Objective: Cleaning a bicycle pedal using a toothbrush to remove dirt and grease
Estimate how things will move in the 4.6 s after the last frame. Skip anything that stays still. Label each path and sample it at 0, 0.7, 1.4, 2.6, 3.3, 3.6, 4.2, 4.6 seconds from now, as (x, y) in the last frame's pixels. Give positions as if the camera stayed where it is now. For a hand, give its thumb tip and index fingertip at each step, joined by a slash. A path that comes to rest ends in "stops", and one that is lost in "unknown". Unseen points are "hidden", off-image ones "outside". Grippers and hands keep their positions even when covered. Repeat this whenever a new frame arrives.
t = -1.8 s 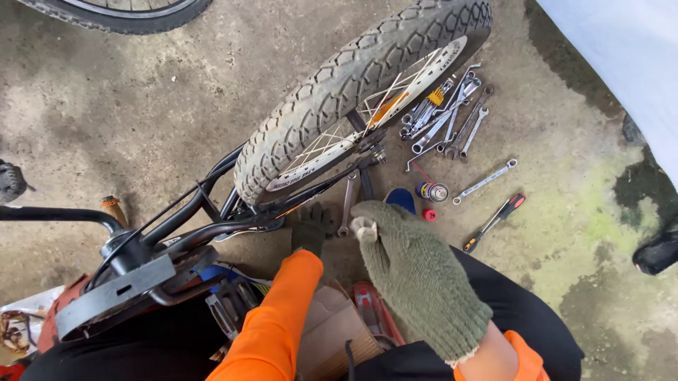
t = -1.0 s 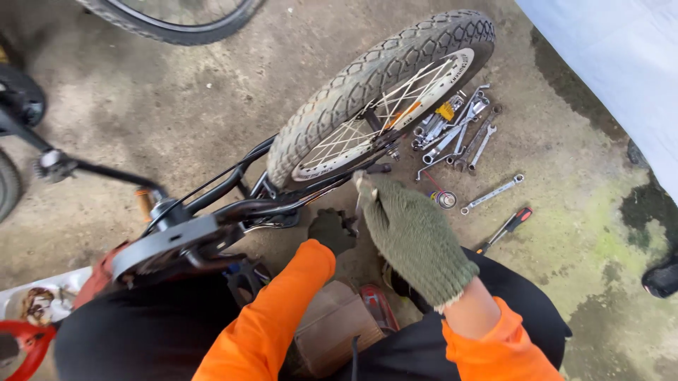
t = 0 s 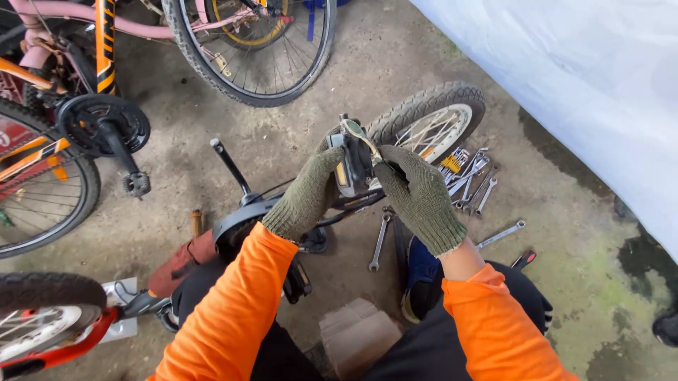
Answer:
black bicycle pedal: (350, 163) (347, 152) (345, 146) (344, 141) (332, 136) (341, 141) (332, 144) (328, 143)
left hand: (348, 137)/(347, 128) (370, 151)/(346, 124) (371, 149)/(348, 118) (367, 142)/(353, 116) (358, 137)/(339, 108) (367, 138)/(349, 113) (357, 148)/(340, 121) (355, 140)/(337, 118)

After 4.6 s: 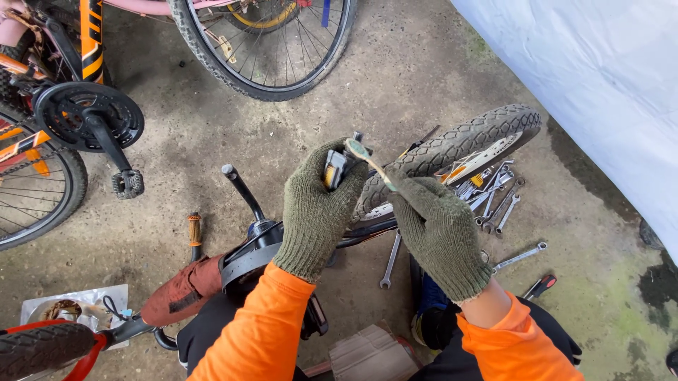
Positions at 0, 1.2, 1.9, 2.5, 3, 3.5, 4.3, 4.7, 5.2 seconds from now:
black bicycle pedal: (340, 166) (347, 169) (352, 171) (348, 170) (344, 166) (340, 169) (349, 173) (366, 182) (356, 180)
green and white toothbrush: (374, 164) (381, 156) (383, 156) (379, 158) (376, 162) (376, 161) (381, 164) (392, 159) (386, 162)
left hand: (368, 165)/(350, 140) (376, 163)/(361, 139) (377, 169)/(361, 143) (379, 167)/(360, 137) (370, 158)/(354, 135) (363, 165)/(346, 137) (372, 165)/(351, 140) (391, 185)/(375, 158) (381, 175)/(365, 147)
right hand: (389, 201)/(394, 184) (392, 194)/(393, 169) (386, 196)/(397, 182) (386, 201)/(394, 176) (379, 203)/(384, 171) (380, 200)/(378, 178) (378, 205)/(388, 170) (390, 205)/(397, 171) (382, 206)/(388, 172)

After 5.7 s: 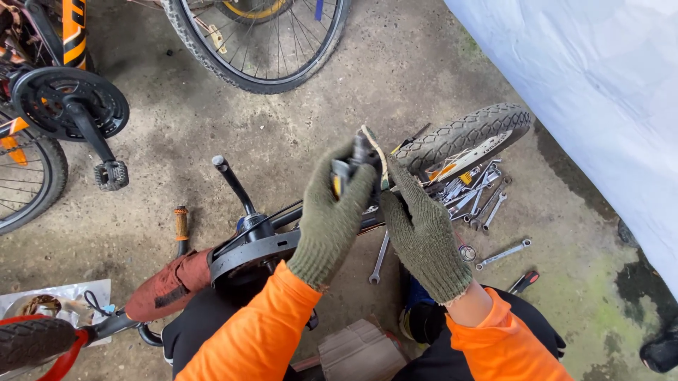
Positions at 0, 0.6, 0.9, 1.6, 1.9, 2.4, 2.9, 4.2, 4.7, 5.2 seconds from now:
black bicycle pedal: (350, 175) (356, 179) (341, 168) (345, 171) (342, 168) (356, 175) (363, 178) (350, 166) (354, 172) (359, 174)
left hand: (381, 169)/(363, 146) (381, 174)/(363, 143) (361, 159)/(343, 135) (364, 157)/(350, 139) (362, 151)/(351, 134) (362, 157)/(368, 140) (373, 161)/(367, 146) (356, 142)/(353, 130) (361, 143)/(358, 133) (370, 151)/(368, 141)

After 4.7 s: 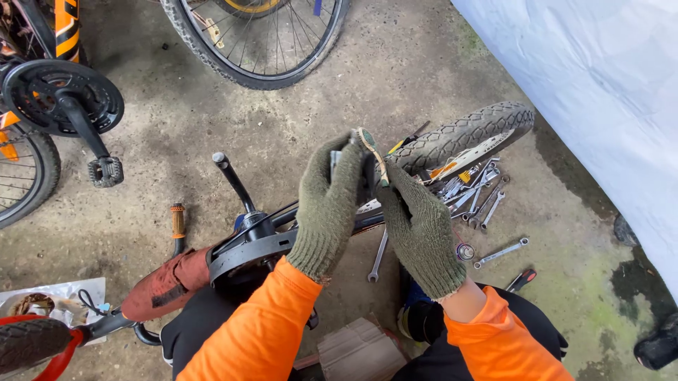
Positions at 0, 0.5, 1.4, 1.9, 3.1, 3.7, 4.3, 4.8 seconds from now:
left hand: (363, 142)/(359, 132) (372, 151)/(369, 141) (363, 151)/(363, 148) (356, 143)/(351, 137) (373, 160)/(369, 149) (377, 168)/(373, 149) (377, 165)/(363, 147) (377, 167)/(368, 143)

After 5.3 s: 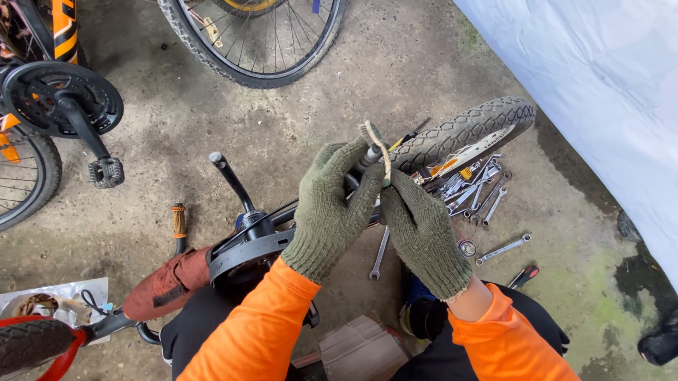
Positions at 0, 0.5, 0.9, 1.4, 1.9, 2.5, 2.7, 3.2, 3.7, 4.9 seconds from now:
black bicycle pedal: (358, 173) (348, 166) (337, 161) (345, 159) (345, 159) (344, 159) (351, 165) (330, 157) (349, 163) (358, 170)
green and white toothbrush: (383, 151) (381, 152) (374, 157) (381, 155) (378, 153) (380, 154) (382, 153) (369, 159) (381, 151) (380, 154)
left hand: (381, 170)/(371, 142) (372, 157)/(361, 140) (356, 141)/(329, 130) (363, 147)/(350, 129) (362, 149)/(350, 133) (364, 148)/(352, 134) (376, 160)/(361, 142) (355, 140)/(343, 132) (375, 158)/(366, 144) (373, 161)/(367, 149)
right hand: (377, 204)/(378, 174) (386, 204)/(382, 186) (378, 213)/(379, 191) (386, 222)/(382, 197) (363, 235)/(372, 192) (386, 206)/(375, 197) (387, 203)/(373, 195) (376, 205)/(361, 196) (378, 206)/(378, 191) (381, 201)/(371, 201)

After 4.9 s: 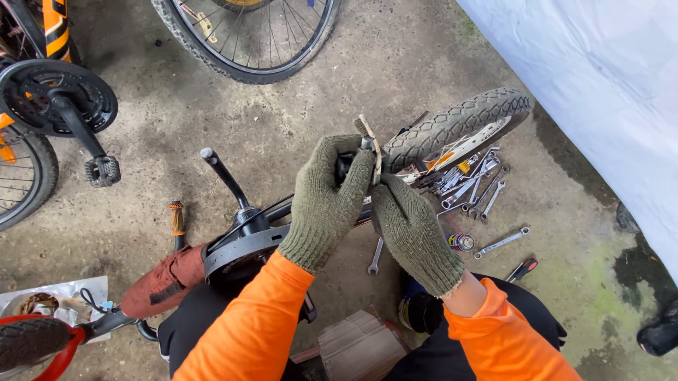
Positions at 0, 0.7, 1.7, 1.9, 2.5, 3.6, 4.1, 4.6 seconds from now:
black bicycle pedal: (353, 164) (356, 167) (324, 155) (356, 168) (354, 169) (354, 164) (345, 160) (353, 156)
green and white toothbrush: (376, 147) (383, 144) (362, 150) (384, 139) (381, 142) (382, 142) (375, 148) (376, 147)
left hand: (368, 154)/(362, 143) (373, 162)/(368, 150) (342, 137)/(339, 127) (377, 160)/(371, 146) (374, 163)/(367, 149) (378, 161)/(369, 144) (357, 153)/(353, 133) (367, 156)/(358, 132)
right hand: (377, 195)/(368, 195) (380, 199)/(374, 195) (368, 201)/(362, 188) (392, 183)/(377, 167) (369, 191)/(370, 176) (379, 195)/(372, 189) stops

